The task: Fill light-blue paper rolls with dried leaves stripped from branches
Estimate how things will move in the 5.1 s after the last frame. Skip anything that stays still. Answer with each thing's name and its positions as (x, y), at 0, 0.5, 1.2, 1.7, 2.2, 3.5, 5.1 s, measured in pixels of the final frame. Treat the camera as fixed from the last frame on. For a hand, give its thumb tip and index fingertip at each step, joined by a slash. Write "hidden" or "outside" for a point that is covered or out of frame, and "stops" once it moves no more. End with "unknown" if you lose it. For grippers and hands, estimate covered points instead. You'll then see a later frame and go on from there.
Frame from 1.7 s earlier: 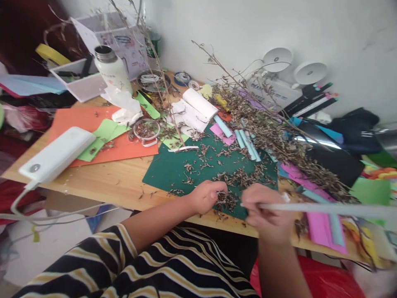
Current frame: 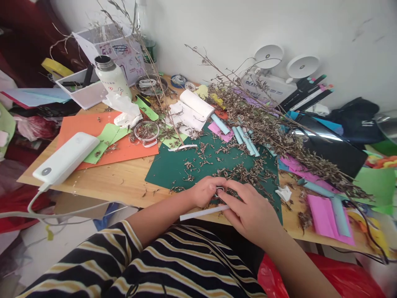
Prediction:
long translucent white stick: (208, 212) (300, 218) (305, 181) (301, 180) (279, 166) (296, 174) (278, 200)
left hand: (215, 188)/(226, 196) (223, 195)/(220, 199) (221, 196)/(226, 194) (211, 198)/(228, 186) (213, 194)/(229, 188) (213, 190)/(226, 193) (215, 189)/(222, 195)
right hand: (226, 205)/(218, 194) (259, 201)/(246, 196) (264, 177)/(284, 155) (270, 170)/(269, 166) (245, 168)/(254, 154) (258, 169)/(255, 169) (237, 192)/(242, 211)

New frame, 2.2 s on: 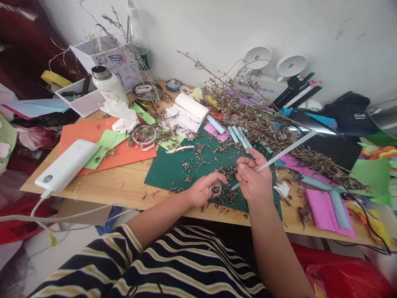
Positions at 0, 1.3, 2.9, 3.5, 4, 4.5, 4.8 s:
long translucent white stick: (272, 161) (287, 168) (266, 191) (272, 193) (291, 200) (274, 195) (269, 194)
left hand: (209, 191)/(226, 185) (210, 187)/(224, 190) (211, 186)/(220, 193) (209, 188)/(222, 193) (212, 185)/(226, 192) (212, 187)/(222, 193) (212, 189)/(225, 190)
right hand: (240, 165)/(248, 151) (252, 165)/(248, 165) (229, 186)/(235, 204) (248, 185)/(249, 203) (260, 187)/(261, 207) (233, 187)/(238, 205) (235, 188)/(242, 206)

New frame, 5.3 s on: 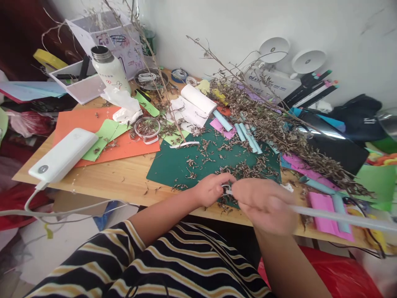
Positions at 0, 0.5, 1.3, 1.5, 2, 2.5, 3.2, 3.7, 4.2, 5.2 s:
light-blue paper roll: (226, 190) (222, 188) (219, 193) (220, 192) (225, 190) (221, 192) (223, 186) (225, 187) (227, 188) (222, 190)
long translucent white stick: (304, 211) (294, 202) (300, 188) (309, 190) (326, 207) (301, 197) (290, 193) (309, 202) (273, 179) (244, 159)
left hand: (223, 189)/(235, 187) (225, 189)/(233, 188) (235, 217)/(237, 195) (236, 219)/(237, 193) (237, 216)/(236, 187) (236, 218)/(235, 193) (224, 190)/(231, 192) (224, 184)/(230, 193) (233, 188)/(239, 189) (237, 210)/(231, 192)
right hand: (255, 193)/(258, 210) (244, 188)/(248, 207) (240, 189)/(242, 208) (241, 186)/(245, 204) (287, 196)/(279, 216) (244, 186)/(247, 205) (252, 189)/(257, 208) (245, 191)/(245, 209) unknown

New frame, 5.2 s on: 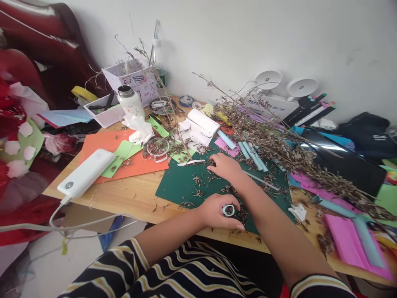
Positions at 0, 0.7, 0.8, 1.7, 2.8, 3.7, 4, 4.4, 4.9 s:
light-blue paper roll: (228, 210) (229, 207) (229, 210) (226, 192) (224, 189) stops
left hand: (244, 232)/(238, 213) (246, 231)/(242, 210) (246, 233)/(243, 211) (228, 188)/(230, 194) (224, 183)/(234, 186) (228, 184)/(235, 180) (226, 189)/(232, 180) stops
right hand: (208, 167)/(210, 163) (237, 209)/(239, 202) (235, 208)/(235, 205) (230, 190)/(226, 189) (221, 218)/(217, 221) (244, 194)/(236, 193) (241, 217)/(251, 204) (228, 219)/(237, 206) (234, 220)/(247, 212)

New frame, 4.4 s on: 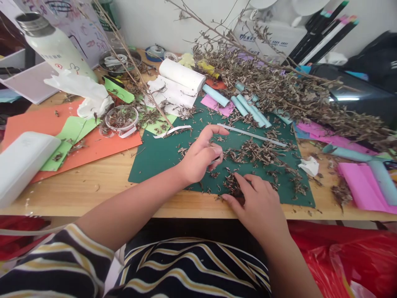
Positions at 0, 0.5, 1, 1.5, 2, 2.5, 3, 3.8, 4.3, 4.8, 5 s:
light-blue paper roll: (215, 157) (215, 157) (216, 157) (217, 157) (211, 154) hidden hidden (215, 157) (208, 158) (202, 163) (206, 166)
clump of dried leaves: (234, 185) (237, 187) (234, 186) (241, 178) (204, 135) (205, 140) (204, 139) (208, 147) (213, 141) (210, 147) hidden
left hand: (220, 150)/(226, 137) (219, 149)/(227, 140) (220, 149)/(228, 140) (221, 144)/(227, 139) (197, 141)/(224, 128) (222, 150)/(227, 130) (218, 152)/(224, 137) (211, 155)/(230, 133) (211, 137)/(217, 122) (205, 159)/(203, 152) (207, 162)/(211, 161)
right hand: (227, 192)/(236, 174) (235, 192)/(249, 180) (232, 189)/(239, 182) (246, 179)/(242, 180) (217, 147)/(210, 150) (224, 161)/(213, 155) (223, 153)/(221, 156) (223, 157)/(226, 158) (219, 150)/(220, 145) (210, 154)/(205, 154) (226, 154)/(211, 158)

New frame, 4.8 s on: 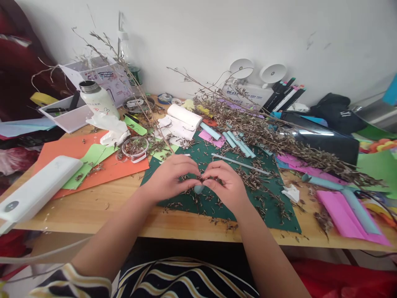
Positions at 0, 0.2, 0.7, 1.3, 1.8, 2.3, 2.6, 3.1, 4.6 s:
light-blue paper roll: (199, 186) (202, 189) (204, 191) (203, 187) (202, 190) (200, 192) (202, 192) (202, 192) (210, 180)
long translucent white stick: (241, 164) (241, 164) (241, 164) (241, 164) (241, 164) (241, 164) (241, 164) (241, 164) (284, 128)
clump of dried leaves: (202, 178) (208, 182) (211, 178) (210, 176) (208, 181) (202, 185) (204, 185) hidden hidden
left hand: (201, 184)/(200, 178) (203, 186)/(206, 186) (215, 183)/(209, 176) (208, 178)/(211, 180) (207, 177)/(206, 176) (197, 186)/(207, 183) (195, 198)/(206, 184) (205, 188)/(203, 186) (211, 176)/(219, 175)
right hand: (205, 179)/(202, 179) (216, 180)/(206, 183) (211, 183)/(214, 170) (216, 181)/(214, 174) (213, 185)/(211, 183) (208, 189)/(206, 190) (209, 189)/(207, 189) (207, 189)/(217, 182) (283, 127)/(283, 124)

